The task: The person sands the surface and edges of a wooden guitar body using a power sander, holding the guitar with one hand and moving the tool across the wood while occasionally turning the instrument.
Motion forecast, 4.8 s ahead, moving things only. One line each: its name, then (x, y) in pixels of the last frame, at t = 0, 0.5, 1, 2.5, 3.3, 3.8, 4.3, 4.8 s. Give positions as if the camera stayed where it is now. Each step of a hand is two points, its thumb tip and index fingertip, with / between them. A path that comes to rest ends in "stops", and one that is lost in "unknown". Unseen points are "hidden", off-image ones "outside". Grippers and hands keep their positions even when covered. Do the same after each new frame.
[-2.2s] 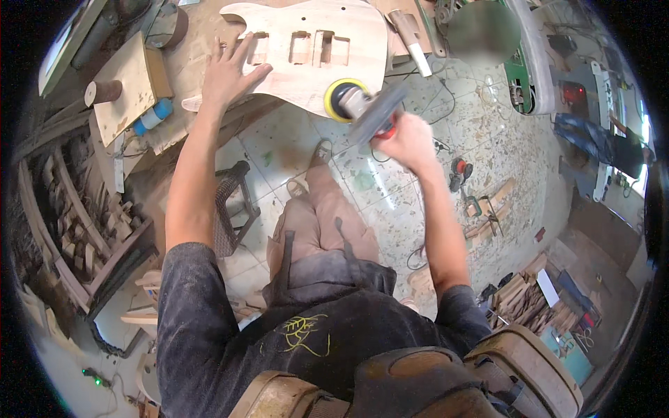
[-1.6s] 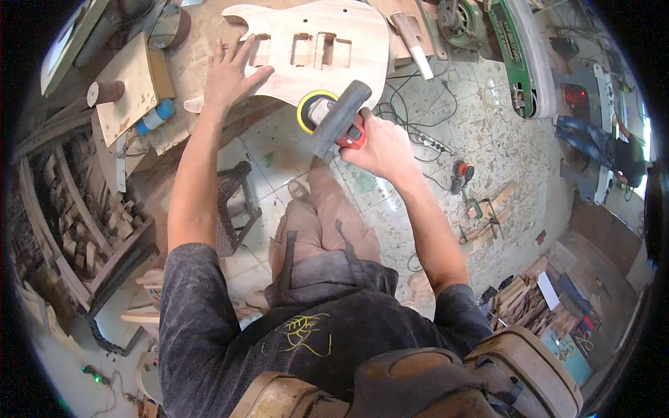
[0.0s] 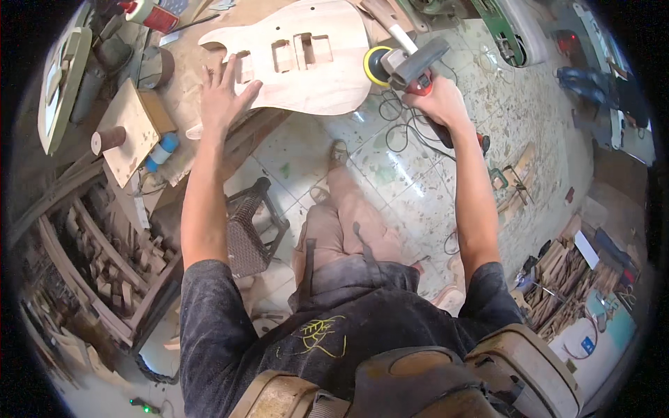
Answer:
red power sander with yellow pad: (406, 71) (398, 87) (372, 115) (404, 87) (360, 115) (354, 109) (348, 112) (371, 100)
right hand: (405, 99)/(419, 92) (401, 115)/(412, 96) (384, 140)/(395, 124) (408, 112)/(419, 96) (381, 134)/(390, 114) (376, 128)/(390, 111) (365, 128)/(379, 113) (385, 125)/(399, 108)

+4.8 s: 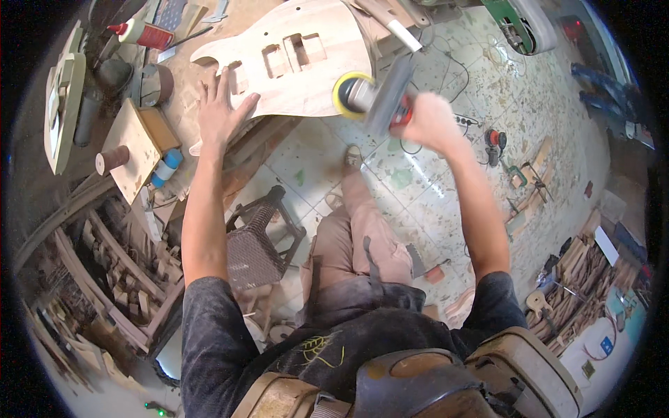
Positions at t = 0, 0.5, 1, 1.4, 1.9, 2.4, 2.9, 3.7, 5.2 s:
red power sander with yellow pad: (378, 101) (391, 107) (387, 115) (398, 111) (376, 122) (374, 109) (373, 95) (400, 51) (368, 115)
right hand: (395, 128)/(409, 108) (404, 130)/(417, 114) (403, 138)/(418, 123) (406, 137)/(418, 120) (392, 142)/(405, 123) (390, 134)/(403, 117) (388, 118)/(402, 101) (410, 79)/(425, 69) (389, 129)/(403, 109)

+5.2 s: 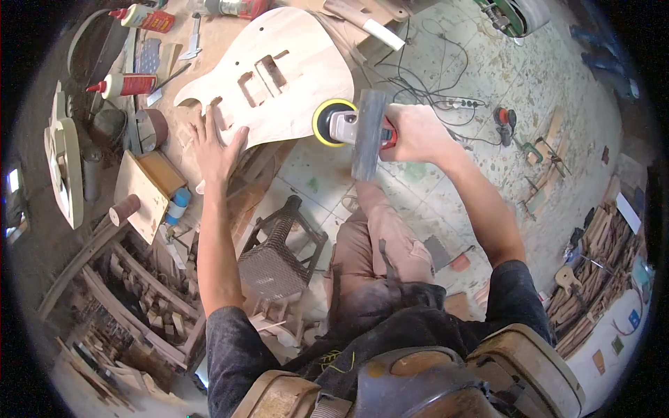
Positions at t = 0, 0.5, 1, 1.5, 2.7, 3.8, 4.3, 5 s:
unfinished wooden guitar body: (270, 87) (272, 82) (274, 78) (262, 60) (213, 46) (284, 100) stops
red power sander with yellow pad: (359, 129) (376, 117) (454, 105) (464, 219) (448, 172) (453, 223) (451, 227) (446, 232)
right hand: (382, 140)/(394, 116) (393, 139)/(404, 117) (446, 132)/(457, 119) (452, 232)/(456, 223) (438, 192)/(443, 178) (435, 234)/(442, 223) (433, 238)/(440, 226) (429, 242)/(439, 229)

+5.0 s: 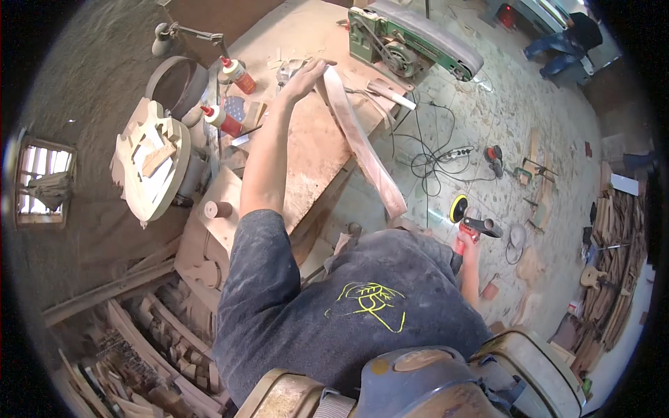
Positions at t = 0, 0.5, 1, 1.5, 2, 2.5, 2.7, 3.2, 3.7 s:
unfinished wooden guitar body: (355, 138) (362, 139) (362, 133) (367, 131) (366, 125) (360, 125) (357, 128) (323, 137) (341, 146)
red power sander with yellow pad: (470, 224) (473, 215) (472, 208) (477, 205) (478, 205) (478, 202) stops
left hand: (325, 63)/(335, 64) (363, 100)/(322, 82) (377, 122)/(341, 110) (380, 117)/(345, 105) (377, 108)/(344, 95) (362, 106)/(331, 103) (359, 108)/(334, 106) (303, 155)/(309, 140) (333, 172)/(348, 166)
right hand: (461, 234)/(465, 226) (464, 225)/(467, 217) (465, 219)/(467, 211) (469, 217)/(470, 210) (472, 213)/(473, 208) (471, 211)/(472, 206) (471, 209)/(472, 205) (472, 215)/(474, 208) (468, 215)/(470, 208)

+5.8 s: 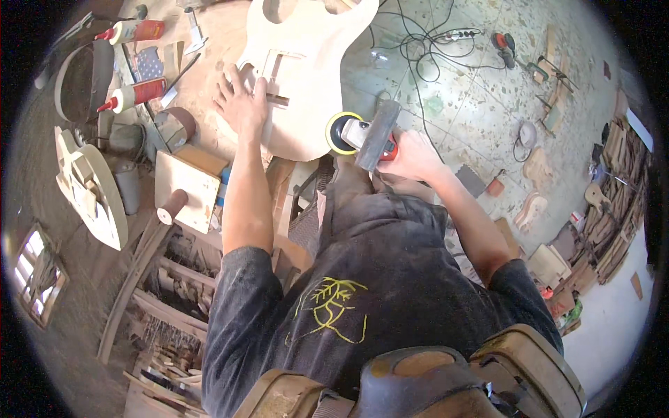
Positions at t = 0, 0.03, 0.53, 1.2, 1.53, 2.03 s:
red power sander with yellow pad: (367, 139) (366, 135) (362, 119) (363, 131) (363, 131) (365, 142)
right hand: (381, 163)/(387, 137) (380, 159)/(386, 134) (380, 143)/(386, 122) (384, 143)/(385, 121) (382, 142)/(382, 121) (391, 145)/(388, 128)

